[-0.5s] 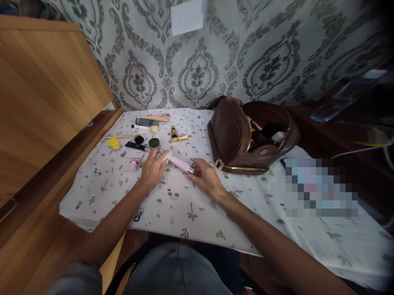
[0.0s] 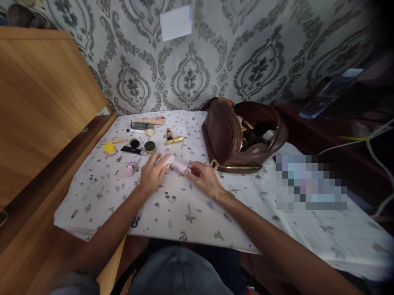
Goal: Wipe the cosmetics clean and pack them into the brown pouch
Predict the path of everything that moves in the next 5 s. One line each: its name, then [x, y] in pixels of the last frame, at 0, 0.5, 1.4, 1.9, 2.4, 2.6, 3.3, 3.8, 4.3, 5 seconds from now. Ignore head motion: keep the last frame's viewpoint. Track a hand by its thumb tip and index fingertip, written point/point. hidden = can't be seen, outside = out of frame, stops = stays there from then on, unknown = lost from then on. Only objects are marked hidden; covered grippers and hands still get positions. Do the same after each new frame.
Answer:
pale pink cosmetic tube: [176, 165] [176, 165] [164, 162] [173, 167] [168, 163] [175, 166] [172, 165] [176, 159] [172, 156] [243, 166]
crumpled white wipe: [169, 160] [166, 158] [182, 172] [158, 162] [182, 170] [164, 160] [153, 153] [164, 158] [172, 169] [196, 175]
left hand: [167, 165]/[171, 156] [164, 161]/[167, 153] [178, 174]/[183, 166] [159, 162]/[160, 157] [178, 173]/[181, 165] [164, 161]/[164, 154] [155, 154]/[155, 147] [171, 161]/[165, 160] [185, 171]/[178, 167] [203, 176]/[202, 163]
right hand: [185, 171]/[186, 171] [185, 170]/[186, 170] [184, 173]/[181, 170] [184, 177]/[182, 166] [183, 174]/[185, 172] [184, 173]/[185, 171] [183, 169]/[185, 173] [184, 174]/[187, 169] [180, 184]/[183, 171] [255, 166]/[247, 162]

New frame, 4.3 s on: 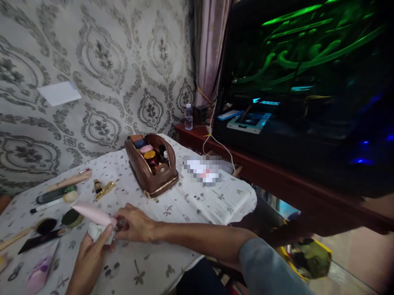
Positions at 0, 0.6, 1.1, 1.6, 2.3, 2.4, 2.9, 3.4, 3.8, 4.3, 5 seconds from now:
pale pink cosmetic tube: [97, 216] [147, 194] [156, 130] [147, 136] [138, 141] stops
crumpled white wipe: [100, 232] [126, 221] [122, 225] [124, 224] [126, 221] [127, 221] [126, 225] [125, 225] [117, 219] [105, 215] [58, 190]
dark green bottle: [55, 194] [55, 194] [55, 194] [55, 194] [55, 194] [55, 194] [55, 194] [55, 194] [55, 194] [55, 194] [67, 190]
left hand: [113, 225]/[111, 222] [133, 218]/[130, 204] [130, 221]/[128, 215] [129, 219]/[129, 216] [132, 216]/[132, 216] [132, 216]/[132, 216] [129, 223]/[131, 217] [129, 222]/[129, 217] [124, 212]/[119, 204] [112, 210]/[114, 213] [54, 196]/[61, 185]
right hand: [115, 242]/[114, 225] [147, 193]/[144, 192] [158, 126]/[160, 130] unknown

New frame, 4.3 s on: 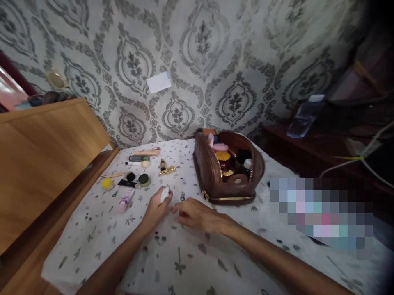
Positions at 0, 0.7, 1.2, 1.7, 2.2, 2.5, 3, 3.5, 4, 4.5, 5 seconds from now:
crumpled white wipe: [165, 194] [139, 157] [140, 155] [166, 197] [159, 196] [173, 201] [162, 196] [136, 195] [161, 205] [151, 202] [150, 199]
dark green bottle: [139, 158] [143, 159] [143, 154] [170, 197] [169, 202] [176, 204] [167, 193] [163, 210] [162, 224] [161, 215] [164, 212]
left hand: [172, 194]/[171, 196] [136, 160]/[141, 154] [139, 158]/[141, 152] [161, 203]/[167, 196] [162, 199]/[165, 187] [172, 204]/[178, 193] [162, 198]/[165, 195] [137, 192]/[142, 180] [161, 211]/[156, 205] [154, 190]/[162, 192] [151, 199]/[156, 190]
right hand: [177, 220]/[173, 215] [159, 209]/[158, 209] [156, 208]/[159, 209] [171, 203]/[173, 196] [177, 210]/[177, 202] [173, 208]/[176, 202] [165, 210]/[172, 192] [151, 219]/[159, 211] [153, 239]/[154, 228] [164, 226]/[162, 216] [159, 222]/[164, 215]

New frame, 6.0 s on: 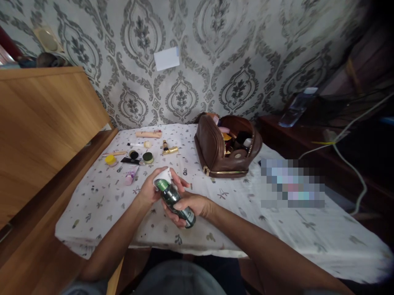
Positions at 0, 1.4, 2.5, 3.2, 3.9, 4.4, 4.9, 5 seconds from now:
crumpled white wipe: [164, 175] [164, 169] [176, 181] [163, 183] [148, 182] [153, 183] [155, 178] [165, 182]
dark green bottle: [175, 202] [173, 180] [167, 182] [171, 185] [165, 184] [168, 184] [168, 184] [171, 184]
left hand: [168, 166]/[177, 183] [163, 166]/[167, 163] [177, 181]/[181, 178] [163, 182]/[165, 183] [149, 181]/[152, 178] [155, 184]/[154, 178] [155, 180]/[157, 181] [163, 183]/[167, 181]
right hand: [177, 208]/[165, 207] [168, 184]/[171, 166] [178, 186]/[181, 176] [180, 191]/[181, 187] [179, 190]/[178, 185] stops

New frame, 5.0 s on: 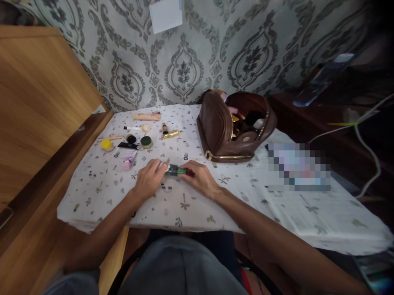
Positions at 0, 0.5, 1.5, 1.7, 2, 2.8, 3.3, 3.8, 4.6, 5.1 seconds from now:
crumpled white wipe: [165, 167] [159, 166] [148, 163] [153, 163] [180, 172] [152, 158] [159, 162] [163, 162] stops
dark green bottle: [171, 170] [164, 168] [166, 168] [167, 168] [164, 165] [168, 168] [171, 168] stops
left hand: [163, 168]/[166, 167] [171, 173]/[175, 168] [149, 164]/[147, 163] [153, 164]/[152, 163] [176, 173]/[174, 175] [153, 158]/[152, 157] [160, 162]/[159, 163] [164, 163]/[163, 163] [160, 164]/[160, 158] [161, 162]/[161, 160]

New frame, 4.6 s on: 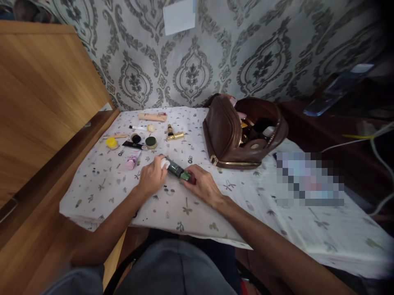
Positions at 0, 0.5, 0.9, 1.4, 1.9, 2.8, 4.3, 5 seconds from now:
crumpled white wipe: [165, 163] [166, 161] [159, 157] [174, 167] [158, 157] [159, 156] [165, 153] [174, 159]
dark green bottle: [175, 169] [176, 169] [174, 167] [177, 166] [176, 165] [176, 166] [179, 163] [181, 162]
left hand: [164, 165]/[164, 159] [165, 163]/[165, 162] [160, 159]/[161, 157] [171, 168]/[173, 166] [159, 156]/[159, 154] [160, 155]/[160, 153] [166, 154]/[165, 152] [174, 160]/[174, 158]
right hand: [184, 179]/[184, 176] [184, 179]/[186, 179] [184, 179]/[186, 179] [184, 178]/[187, 180] [184, 178]/[185, 172] [184, 178]/[184, 173] [187, 173]/[185, 169] [186, 173]/[186, 165]

